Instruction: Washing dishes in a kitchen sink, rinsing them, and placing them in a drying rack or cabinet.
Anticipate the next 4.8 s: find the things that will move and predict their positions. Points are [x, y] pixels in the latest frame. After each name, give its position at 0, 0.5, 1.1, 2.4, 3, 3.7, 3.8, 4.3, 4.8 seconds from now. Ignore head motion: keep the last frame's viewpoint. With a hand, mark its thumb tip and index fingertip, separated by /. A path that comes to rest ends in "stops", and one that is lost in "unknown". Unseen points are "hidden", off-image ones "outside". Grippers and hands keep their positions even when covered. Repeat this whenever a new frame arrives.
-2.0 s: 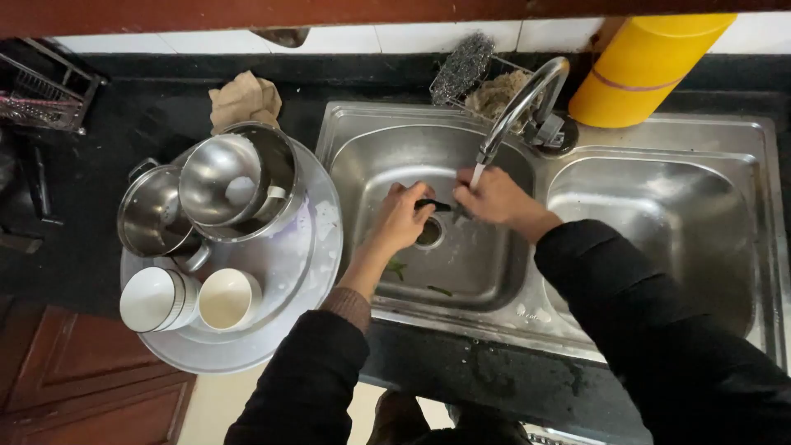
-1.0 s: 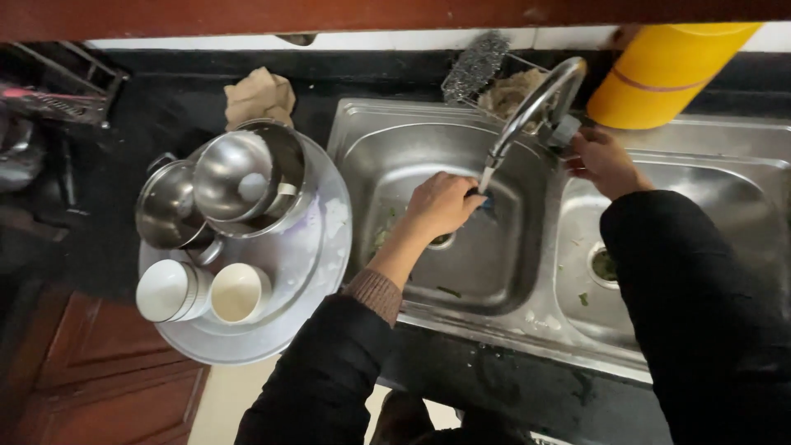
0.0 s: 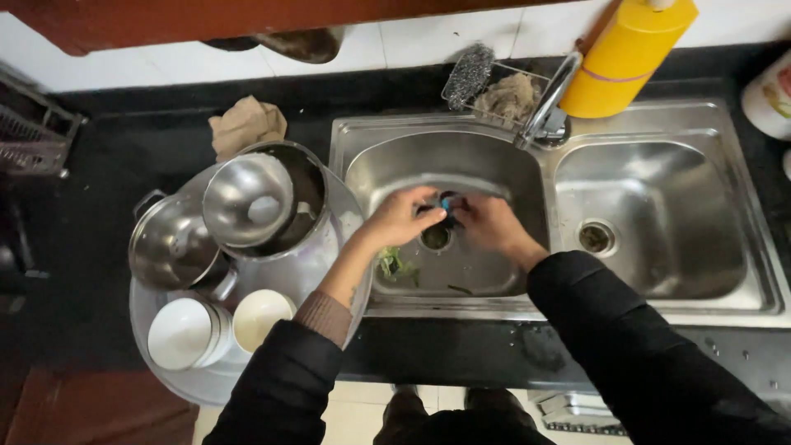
scissors with black and blue handles: [444, 206] [460, 219] [162, 213] outside outside outside stops
left hand: [444, 214]/[436, 192] [416, 240]/[414, 189] [139, 220]/[122, 186] outside outside [106, 206]/[93, 177] [140, 235]/[138, 217] [238, 295]/[243, 281] [215, 361]/[215, 362]
right hand: [450, 213]/[463, 213] [472, 217]/[479, 222] [256, 223]/[251, 208] [186, 233]/[187, 225] [197, 238]/[196, 230] [218, 225]/[225, 219] [244, 225]/[248, 215] [315, 238]/[318, 228] [375, 259]/[374, 254]

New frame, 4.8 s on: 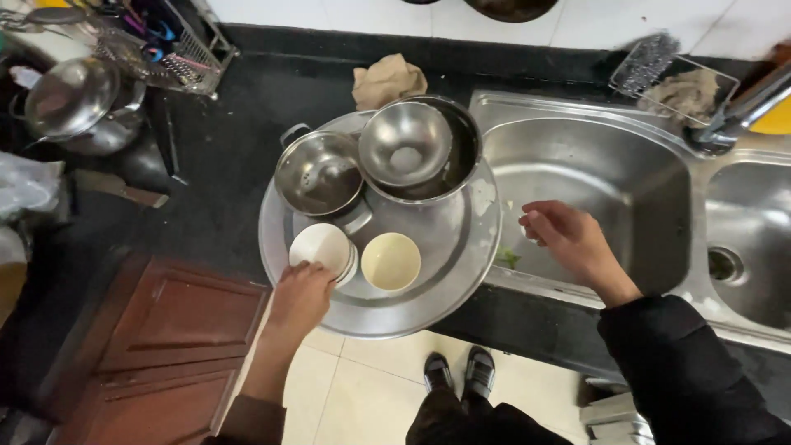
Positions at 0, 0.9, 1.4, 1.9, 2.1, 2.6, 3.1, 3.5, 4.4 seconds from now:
white bowl with dark rim: [320, 251] [580, 206] outside outside [787, 240] [677, 221] [618, 207] [648, 197] [652, 184]
louvered wooden cabinet door: hidden hidden outside outside outside outside [182, 77] hidden hidden
left hand: [336, 283]/[333, 284] [575, 251]/[576, 239] [658, 190]/[670, 171] unknown
right hand: [531, 214]/[523, 212] [614, 199]/[562, 220] outside/[786, 236] outside/[788, 233] outside/[765, 231] [717, 213]/[674, 203] [650, 190]/[611, 191] [686, 157]/[622, 199] [702, 133]/[708, 134]

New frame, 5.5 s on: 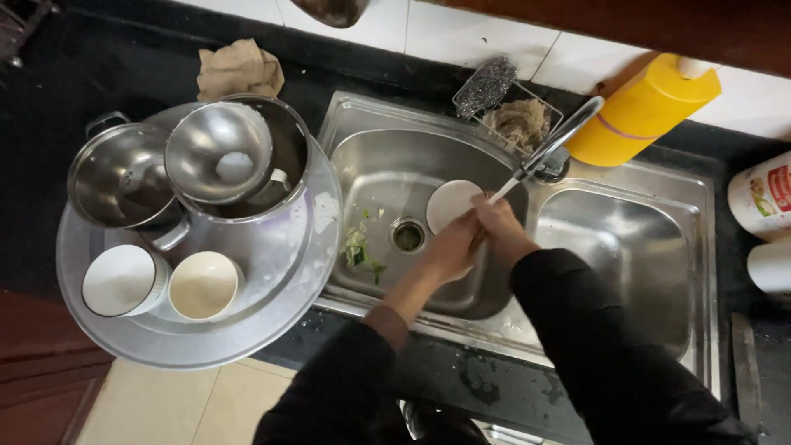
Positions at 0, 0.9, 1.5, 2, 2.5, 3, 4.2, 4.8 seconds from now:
white bowl with dark rim: [455, 208] [467, 206] [464, 203] [464, 202] [466, 200] [461, 199] [462, 218] [441, 241]
chrome faucet lever: [555, 161] [555, 161] [555, 161] [555, 161] [555, 161] [555, 161] [546, 161] [564, 175]
left hand: [482, 233]/[489, 228] [474, 237]/[480, 225] [464, 240]/[462, 235] [465, 237]/[474, 224] [480, 234]/[481, 224] [474, 225]/[472, 227] [452, 234]/[450, 222] [449, 240]/[407, 203]
right hand: [475, 193]/[475, 197] [478, 194]/[478, 189] [476, 211]/[475, 201] [487, 191]/[487, 192] [488, 194]/[486, 198] [475, 188]/[483, 194] [551, 161]/[540, 166] [477, 230]/[464, 233]

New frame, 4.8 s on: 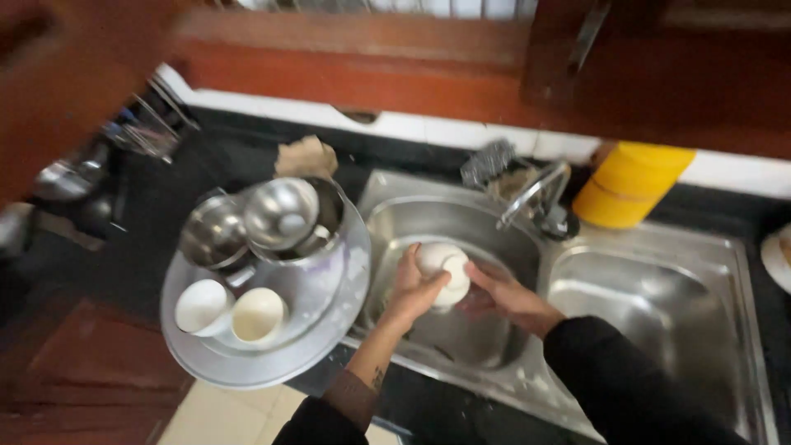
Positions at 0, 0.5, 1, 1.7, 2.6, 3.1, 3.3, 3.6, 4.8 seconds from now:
white bowl with dark rim: [442, 273] [320, 34] outside hidden hidden hidden hidden hidden hidden
white bowl with dark rim: [203, 307] [203, 307] hidden hidden [198, 286] [447, 251] [489, 259] [490, 261] [485, 248]
left hand: [449, 273]/[419, 244] [334, 87]/outside outside [204, 54]/[185, 29] [222, 309]/[214, 305] [446, 257]/[437, 251] [488, 250]/[477, 252] [493, 247]/[485, 252] [497, 275]/[496, 273]
right hand: [465, 259]/[465, 269] [454, 265]/[442, 267] [459, 256]/[450, 258] [442, 267]/[434, 270] [445, 273]/[444, 284] [576, 226]/[569, 232] [569, 225]/[567, 223] [565, 226]/[565, 221] [498, 246]/[504, 248]

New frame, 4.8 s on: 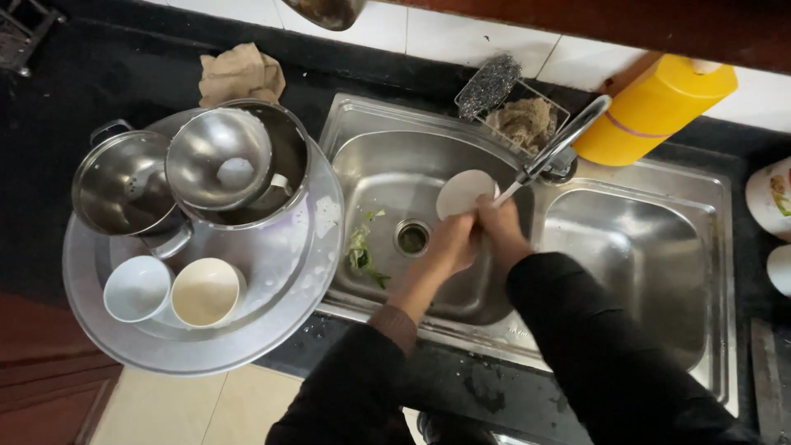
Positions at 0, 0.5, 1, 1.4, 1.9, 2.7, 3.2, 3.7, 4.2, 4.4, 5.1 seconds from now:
white bowl with dark rim: [467, 199] [468, 203] [465, 201] [457, 197] [466, 198] [468, 198] [472, 203] [473, 208] [484, 213] [477, 221] [452, 234]
left hand: [482, 231]/[479, 228] [472, 237]/[475, 229] [459, 235]/[464, 230] [479, 228]/[475, 228] [472, 237]/[473, 224] [467, 241]/[476, 226] [461, 237]/[469, 222] [469, 251]/[482, 234] [479, 229]/[479, 226] [472, 237]/[462, 230] [457, 224]/[425, 221]
right hand: [478, 193]/[482, 193] [485, 194]/[490, 196] [481, 184]/[483, 189] [471, 195]/[478, 193] [479, 195]/[480, 202] [486, 199]/[486, 204] [492, 190]/[492, 199] [494, 201]/[490, 202] [524, 195]/[514, 202] [570, 162]/[567, 158] [480, 206]/[462, 222]

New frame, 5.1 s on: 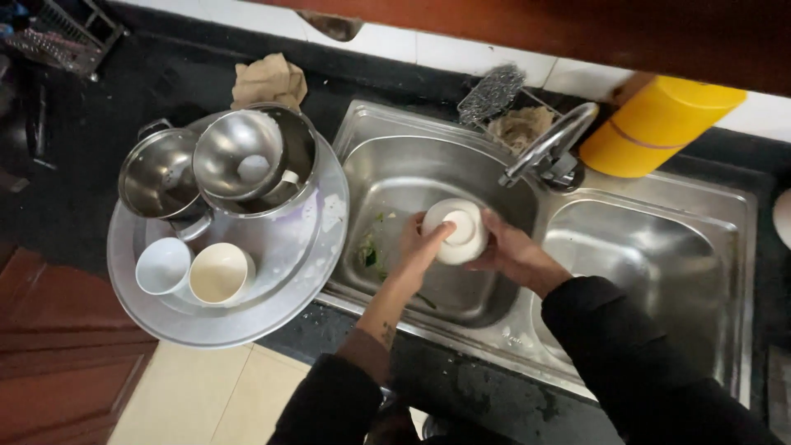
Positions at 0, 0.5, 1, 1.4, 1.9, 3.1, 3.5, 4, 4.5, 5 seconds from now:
white bowl with dark rim: [455, 231] [395, 207] outside outside hidden hidden hidden hidden hidden hidden
small pale blue bowl: [164, 266] [164, 266] [164, 266] hidden hidden [157, 233] [415, 202] [486, 206] [474, 204] [480, 210]
left hand: [454, 219]/[428, 217] [410, 239]/[388, 148] unknown
right hand: [484, 206]/[469, 222] [449, 211]/[446, 206] [466, 211]/[446, 209] [485, 215]/[464, 215] [450, 215]/[434, 220] [482, 222]/[471, 230] [579, 166]/[573, 172] [569, 169]/[567, 159] [490, 204]/[484, 217] [495, 204]/[498, 202]

